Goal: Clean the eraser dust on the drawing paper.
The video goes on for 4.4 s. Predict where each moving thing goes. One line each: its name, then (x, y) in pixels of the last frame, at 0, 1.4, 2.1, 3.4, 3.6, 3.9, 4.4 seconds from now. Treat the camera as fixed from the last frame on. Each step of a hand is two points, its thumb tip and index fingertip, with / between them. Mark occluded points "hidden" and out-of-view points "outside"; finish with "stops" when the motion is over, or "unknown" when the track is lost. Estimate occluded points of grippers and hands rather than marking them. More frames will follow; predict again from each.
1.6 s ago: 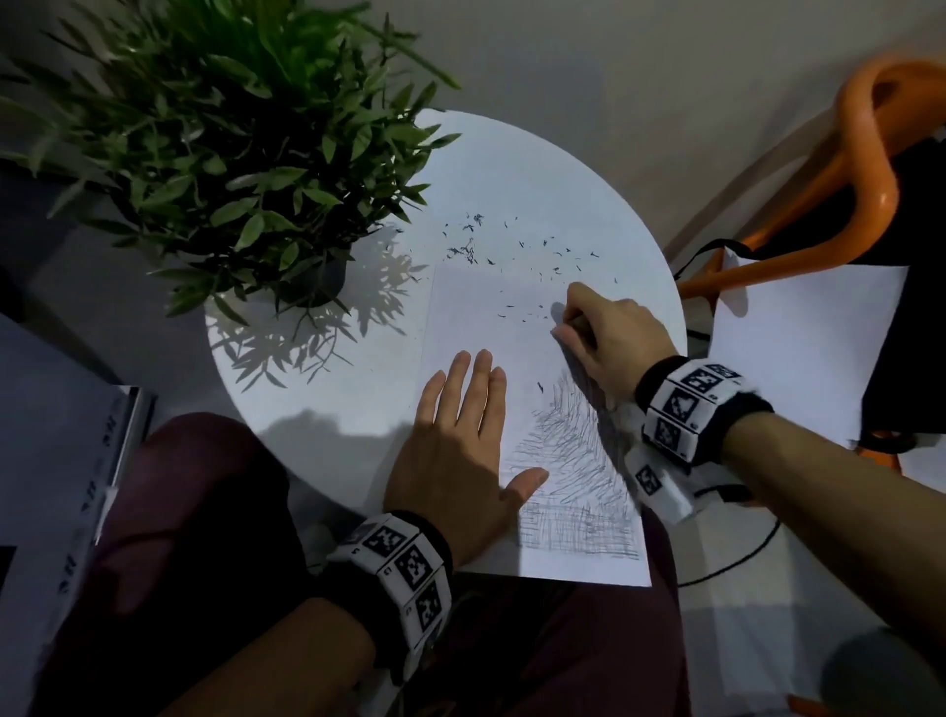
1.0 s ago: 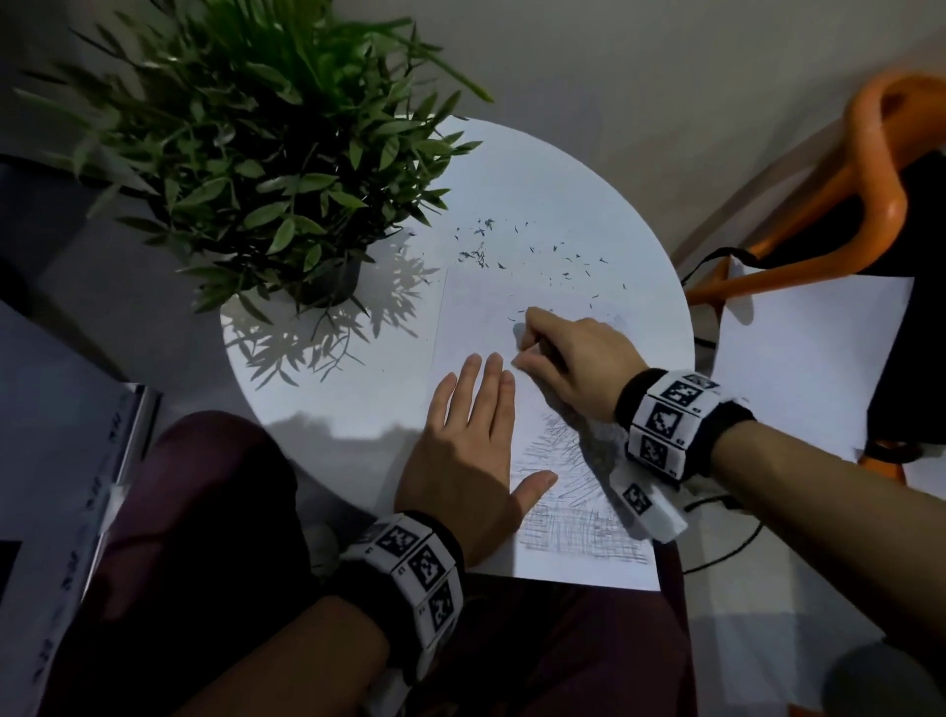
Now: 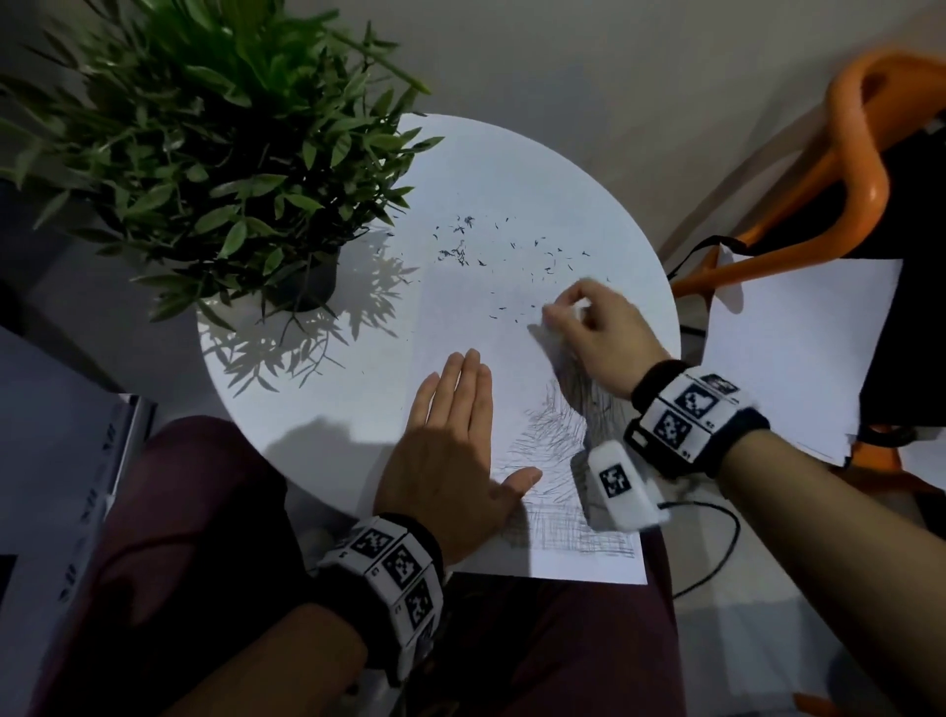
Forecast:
small grey eraser: (548, 313) (581, 362) hidden (560, 319) (573, 291) (569, 293) (614, 345)
left hand: (533, 467)/(478, 372) (518, 452)/(512, 365) (525, 482)/(538, 326) (544, 480)/(545, 318) (548, 479)/(543, 318) (537, 481)/(539, 326) (525, 486)/(540, 331)
right hand: (546, 304)/(559, 317) (570, 377)/(587, 377) (541, 381)/(545, 374) (556, 346)/(575, 340) (568, 309)/(585, 304) (565, 311)/(584, 305) (606, 346)/(622, 351)

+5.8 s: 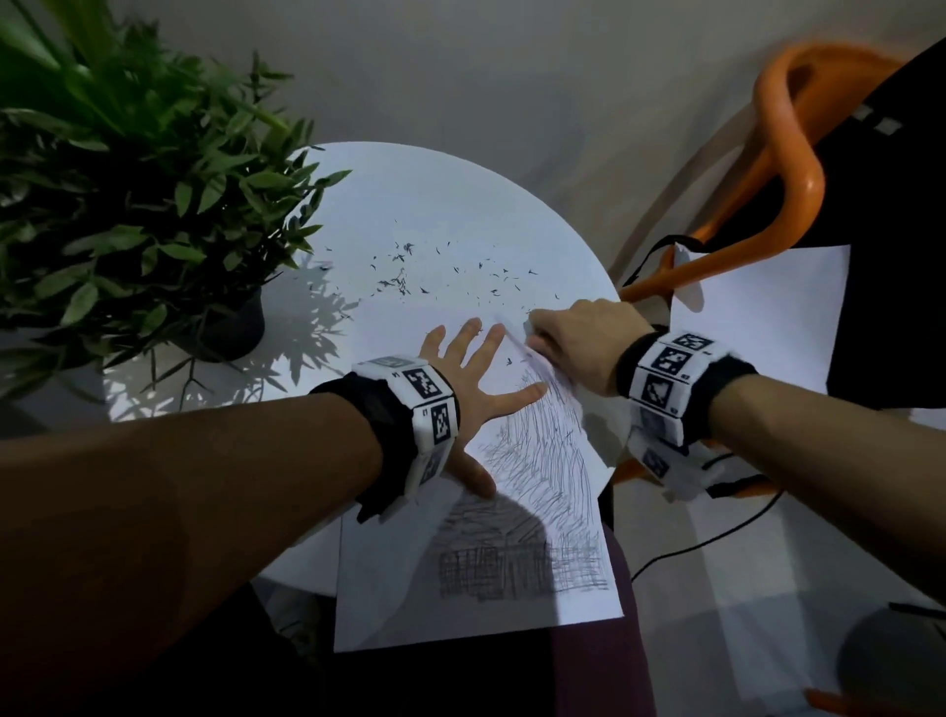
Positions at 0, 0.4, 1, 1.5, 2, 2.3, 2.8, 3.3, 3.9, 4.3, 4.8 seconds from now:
small grey eraser: (529, 328) (534, 331) (568, 337) (569, 352) (566, 351) (567, 351) (566, 349) (568, 352) (449, 374) (480, 303) (406, 336)
left hand: (493, 489)/(540, 373) (495, 495)/(543, 377) (493, 494)/(539, 377) (498, 335)/(501, 351) (466, 308)/(478, 338) (457, 274)/(474, 271) (449, 301)/(458, 256) (440, 418)/(448, 346) (426, 529)/(401, 403) (429, 486)/(402, 441) (454, 465)/(420, 378)
right hand: (529, 327)/(547, 336) (530, 332)/(558, 349) (568, 329)/(570, 363) (570, 350)/(557, 375) (568, 350)/(556, 373) (567, 348)/(554, 373) (567, 346)/(555, 373) (569, 349)/(558, 374) (452, 361)/(450, 387) (478, 304)/(473, 336) (398, 346)/(423, 358)

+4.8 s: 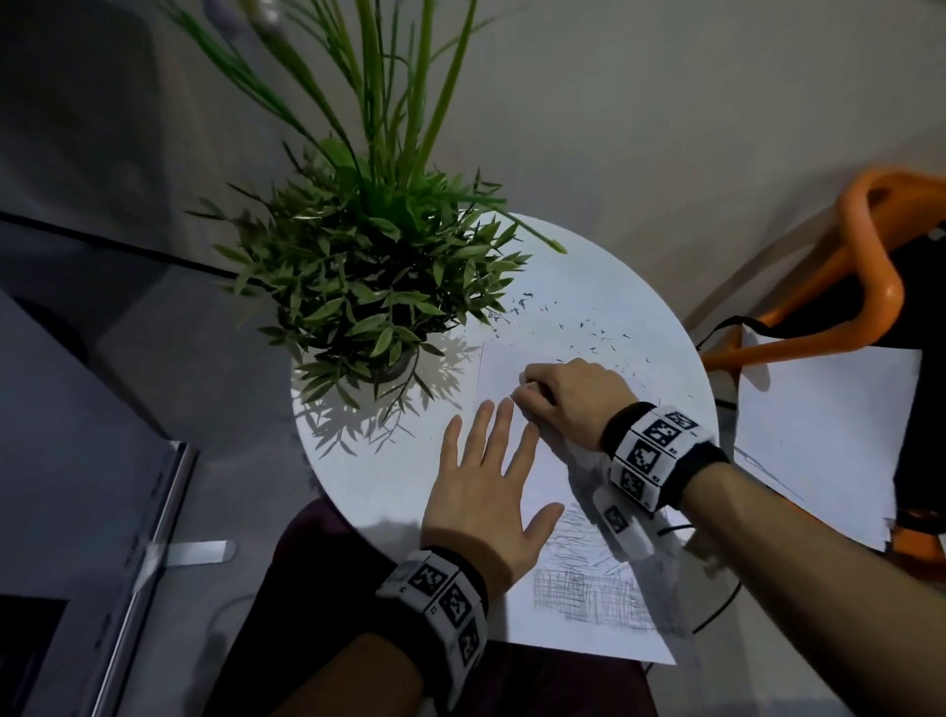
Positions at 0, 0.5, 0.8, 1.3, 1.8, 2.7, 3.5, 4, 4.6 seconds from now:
small grey eraser: (522, 378) (568, 360) (545, 377) (614, 354) (554, 350) (505, 363) (507, 333) (523, 368) (557, 364)
left hand: (561, 497)/(535, 417) (557, 499)/(532, 418) (558, 498)/(532, 418) (559, 498)/(533, 416) (560, 498)/(532, 416) (561, 495)/(533, 418) (562, 498)/(532, 420) (558, 497)/(521, 433) (554, 499)/(516, 444)
right hand: (516, 386)/(532, 399) (566, 362)/(580, 375) (541, 382)/(559, 395) (615, 357)/(633, 370) (549, 354)/(567, 358) (499, 371)/(516, 375) (508, 330)/(525, 346) (515, 376)/(530, 381) (551, 368)/(567, 386)

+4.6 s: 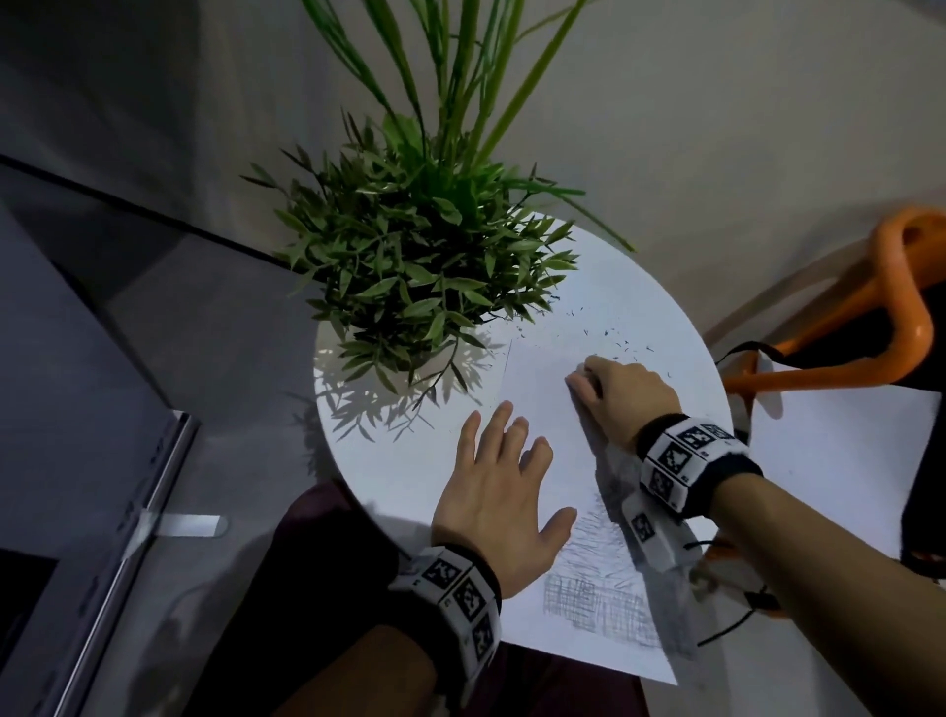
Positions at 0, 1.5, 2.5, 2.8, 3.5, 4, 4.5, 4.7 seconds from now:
small grey eraser: (581, 370) (512, 354) (569, 432) (564, 433) (524, 409) (480, 456) (515, 450) (589, 385)
left hand: (570, 505)/(533, 446) (554, 602)/(567, 486) (504, 439)/(528, 379) (493, 511)/(546, 395) (501, 497)/(539, 385) (491, 504)/(526, 373) (492, 506)/(526, 373) (497, 507)/(528, 362)
right hand: (575, 373)/(588, 393) (507, 374)/(526, 367) (576, 425)/(585, 437) (564, 424)/(579, 431) (526, 415)/(528, 404) (487, 464)/(486, 456) (518, 429)/(517, 462) (591, 373)/(575, 394)

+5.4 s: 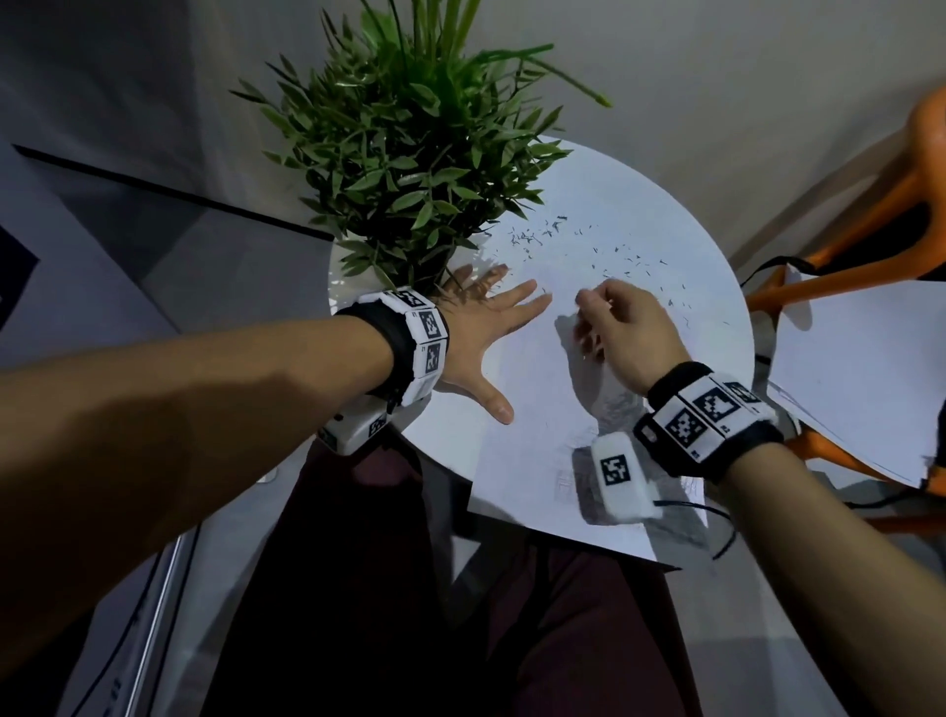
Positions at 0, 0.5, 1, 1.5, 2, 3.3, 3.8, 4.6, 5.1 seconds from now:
small grey eraser: (582, 300) (551, 371) (558, 382) (543, 411) (617, 401) (559, 380) (547, 389) (638, 376) (620, 383)
drawing paper with pencil sketch: (591, 408) (587, 399) (591, 388) stops
left hand: (511, 419)/(544, 295) (541, 351)/(577, 321) (541, 349)/(573, 319) (546, 355)/(573, 315) (537, 369)/(568, 308) (507, 410)/(535, 334) (508, 410)/(536, 334) (508, 414)/(534, 333) (612, 427)/(547, 340)
right hand: (580, 291)/(580, 322) (544, 378)/(555, 403) (562, 375)/(576, 400) (553, 418)/(557, 417) (623, 390)/(628, 427) (560, 382)/(571, 389) (541, 396)/(552, 397) (637, 374)/(648, 382) (615, 383)/(625, 379)

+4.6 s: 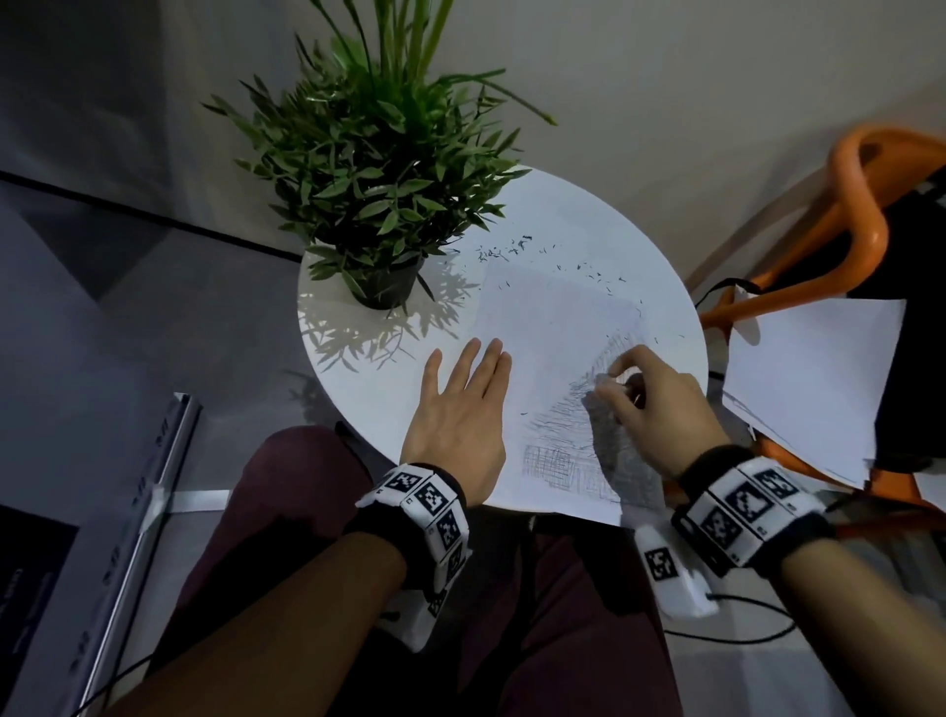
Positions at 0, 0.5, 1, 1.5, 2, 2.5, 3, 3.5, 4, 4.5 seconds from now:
small grey eraser: (600, 383) (584, 390) (597, 350) (578, 348) (541, 384) (565, 371) (579, 361) (575, 374) stops
left hand: (477, 422)/(500, 343) (577, 431)/(514, 349) (581, 440)/(511, 351) (580, 439)/(513, 350) (577, 438)/(512, 349) (576, 440)/(511, 356) (574, 444)/(508, 364) stops
right hand: (599, 381)/(609, 388) (578, 390)/(588, 386) (592, 354)/(611, 357) (575, 357)/(595, 355) (542, 399)/(558, 395) (563, 391)/(581, 388) (576, 375)/(598, 369) (574, 385)/(591, 384) (572, 386)/(589, 385) (577, 391)/(597, 391)

